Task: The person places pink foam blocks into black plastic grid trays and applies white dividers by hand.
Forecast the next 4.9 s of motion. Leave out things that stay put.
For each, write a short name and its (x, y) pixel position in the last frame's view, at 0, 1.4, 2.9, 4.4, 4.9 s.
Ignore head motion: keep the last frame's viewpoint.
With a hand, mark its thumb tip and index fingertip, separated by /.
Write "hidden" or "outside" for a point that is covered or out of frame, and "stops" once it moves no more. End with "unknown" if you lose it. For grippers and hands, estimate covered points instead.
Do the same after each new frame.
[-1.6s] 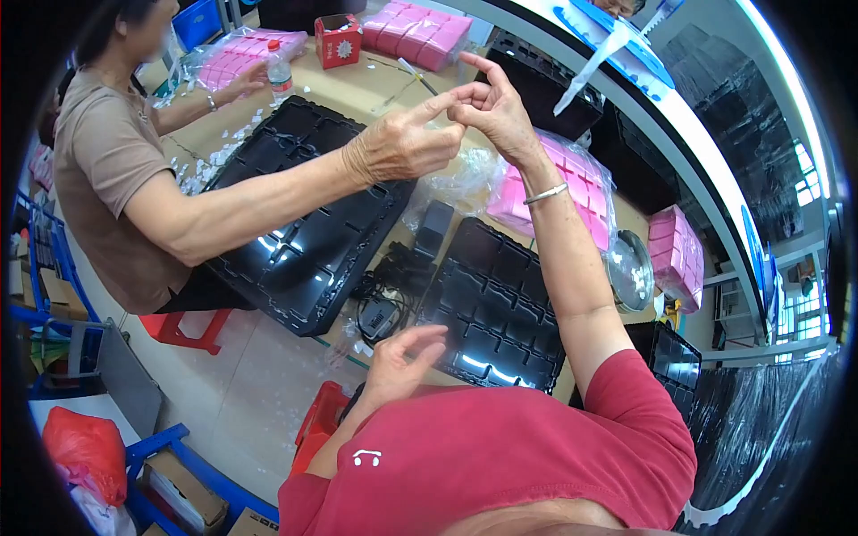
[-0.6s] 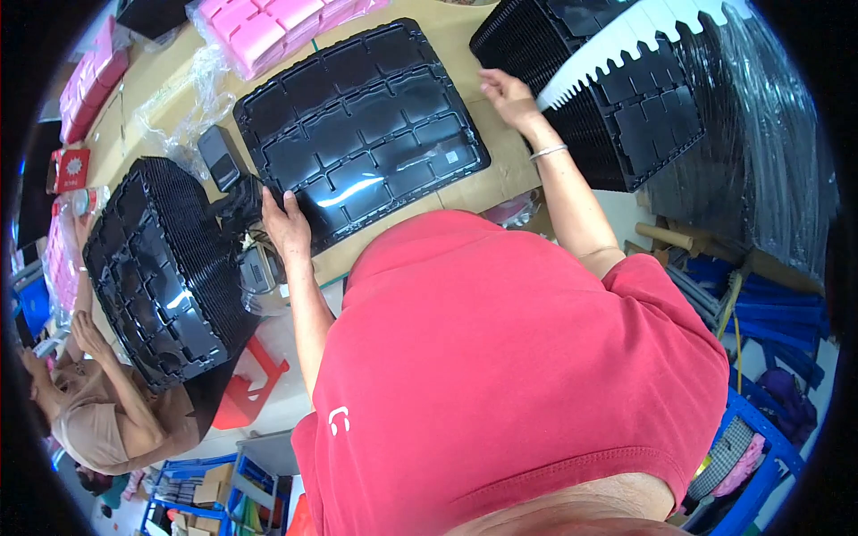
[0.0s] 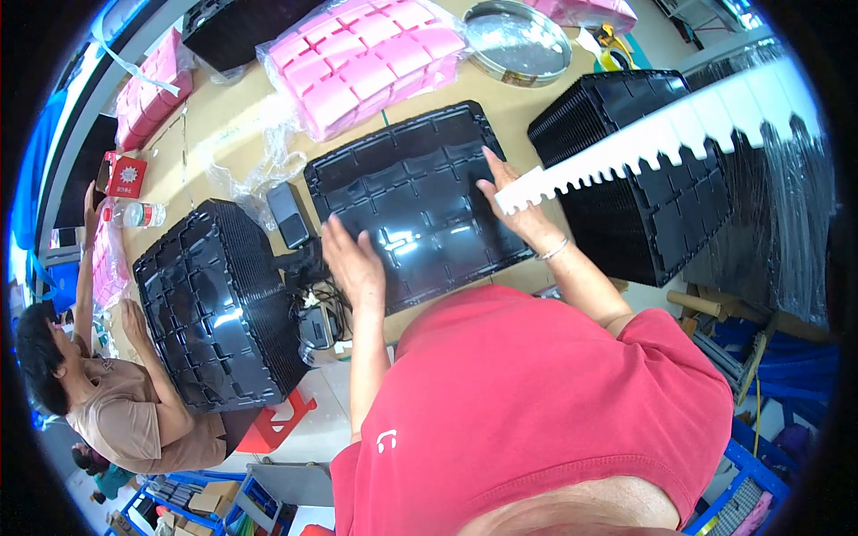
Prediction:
pink foam grid sheet: (362, 47) (362, 47) (362, 47) (347, 62) (350, 48)
left hand: (363, 233)/(327, 216) (324, 134)/(301, 104) (307, 151)/(297, 154) (319, 112)/(304, 95) (380, 102)/(338, 60)
right hand: (478, 186)/(488, 148) (424, 84)/(413, 62) (447, 109)/(451, 103) (422, 66)/(421, 59) (406, 10)/(415, 9)

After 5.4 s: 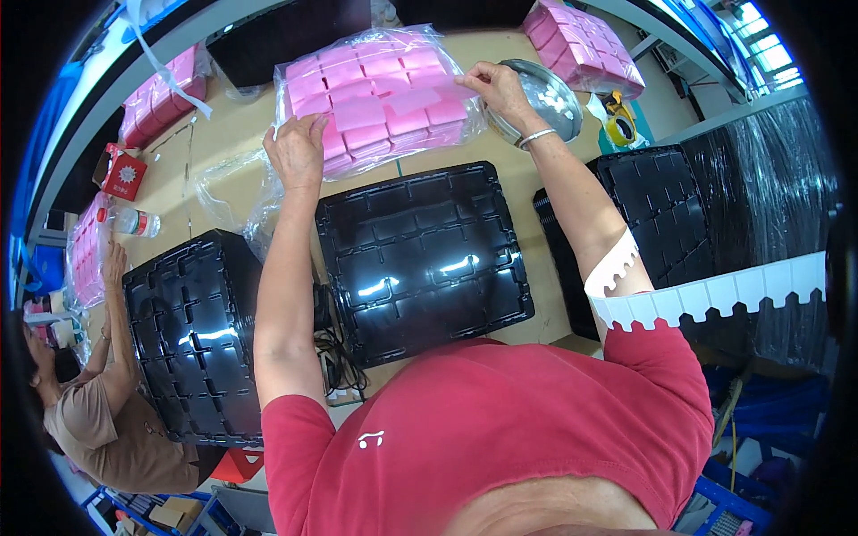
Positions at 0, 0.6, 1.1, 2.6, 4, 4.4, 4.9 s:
pink foam grid sheet: (378, 91) (409, 217) (416, 264) (423, 255) (422, 271) stops
left hand: (321, 119)/(313, 116) (360, 292)/(361, 281) (373, 316)/(371, 310) (369, 306)/(370, 300) (435, 347)/(439, 316) (438, 343)/(441, 310) (433, 344)/(436, 308)
right hand: (455, 84)/(465, 86) (504, 251)/(502, 243) (499, 291)/(503, 284) (507, 290)/(504, 281) (489, 337)/(489, 303) (484, 336)/(487, 302) (495, 333)/(505, 297)

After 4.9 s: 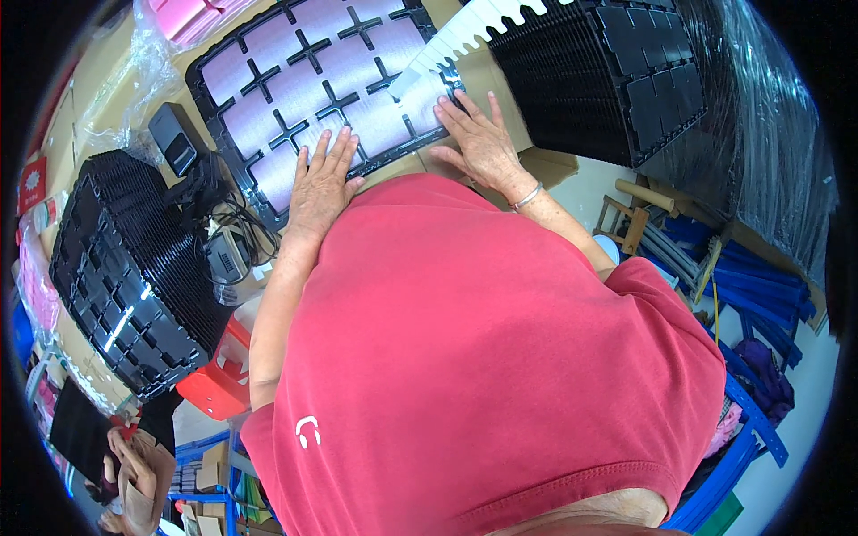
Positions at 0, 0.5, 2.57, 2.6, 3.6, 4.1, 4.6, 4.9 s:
left hand: (359, 179)/(353, 135) (359, 175)/(352, 132) (324, 125)/(260, 112) (322, 125)/(259, 113) (293, 76)/(255, 68) (298, 76)/(262, 62) (279, 66)/(228, 64) (264, 80)/(216, 76)
right hand: (432, 149)/(437, 105) (416, 153)/(417, 108) (371, 99)/(386, 51) (373, 97)/(388, 48) (339, 31)/outside (341, 39)/outside (335, 62)/(336, 18) (330, 60)/(334, 18)

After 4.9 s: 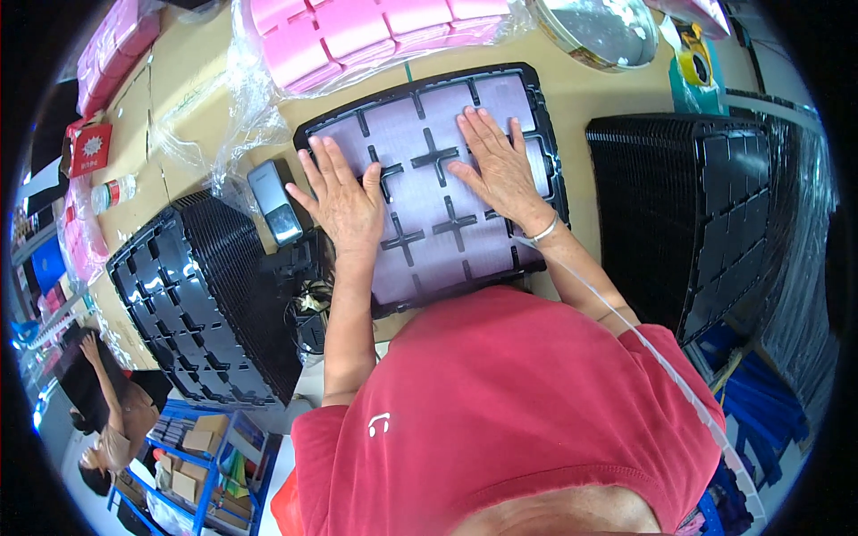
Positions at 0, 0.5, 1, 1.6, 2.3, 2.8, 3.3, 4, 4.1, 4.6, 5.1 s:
black plastic grid tray: (434, 186) (434, 186) (434, 186) (434, 186) (434, 186) (440, 187) (438, 178) (434, 169) stops
pink foam grid sheet: (434, 186) (434, 186) (434, 186) (434, 186) (434, 186) (440, 187) (438, 178) (434, 169) stops
left hand: (379, 164)/(327, 139) (359, 155)/(320, 134) (360, 163)/(322, 139) (376, 206)/(347, 178) (366, 151)/(334, 129) (346, 171)/(309, 149) (353, 198)/(313, 185) (398, 282)/(392, 255) (405, 287)/(396, 258) (399, 283)/(373, 257) unknown

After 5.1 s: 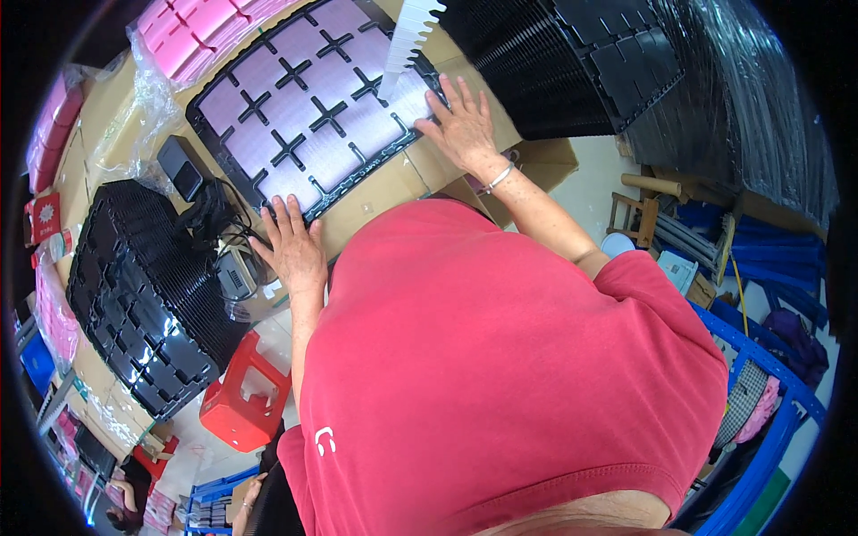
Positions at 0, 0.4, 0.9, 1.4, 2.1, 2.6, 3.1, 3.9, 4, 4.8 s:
black plastic grid tray: (314, 102) (316, 103) (316, 99) (666, 2) (605, 17) stops
pink foam grid sheet: (314, 102) (316, 103) (312, 99) outside hidden hidden hidden hidden hidden hidden
long white notched backing strip: (409, 38) (409, 38) (409, 38) (409, 38) (409, 38) (409, 38) (409, 38) (440, 1) outside outside
right hand: (415, 128)/(424, 96) (443, 90)/(445, 83) (451, 53)/(444, 69) unknown

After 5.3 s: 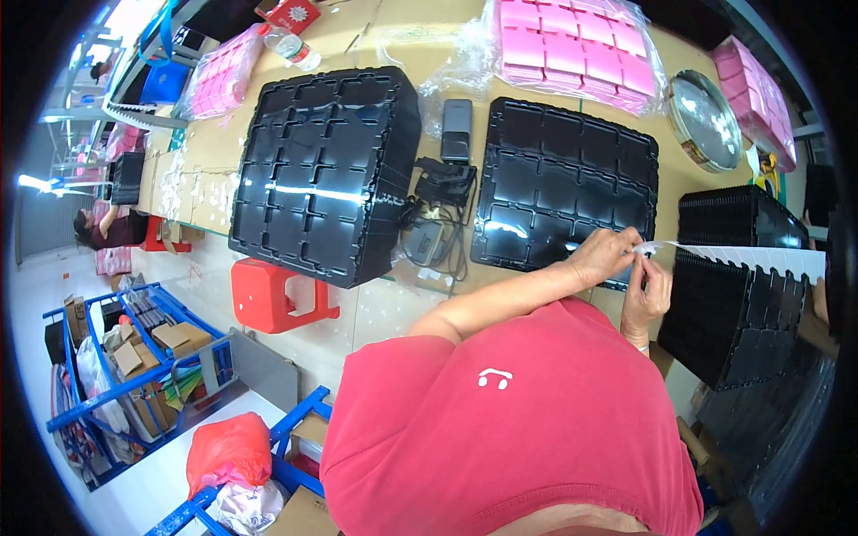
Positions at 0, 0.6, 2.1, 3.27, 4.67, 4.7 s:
long white notched backing strip: (744, 257) (774, 303) (761, 341) (701, 223) (763, 232) (765, 232)
small white adhesive tab: (642, 252) (640, 163) (624, 147) (641, 351) hidden hidden
left hand: (631, 256)/(634, 242) (624, 257)/(626, 253) (636, 266)/(638, 264) (628, 242)/(629, 240) (619, 267)/(615, 268) (619, 267)/(616, 268)
right hand: (635, 257)/(641, 256) (646, 166)/(648, 164) (626, 141)/(628, 141) (645, 351)/(647, 349) (580, 155)/(583, 153) (567, 144)/(570, 141)

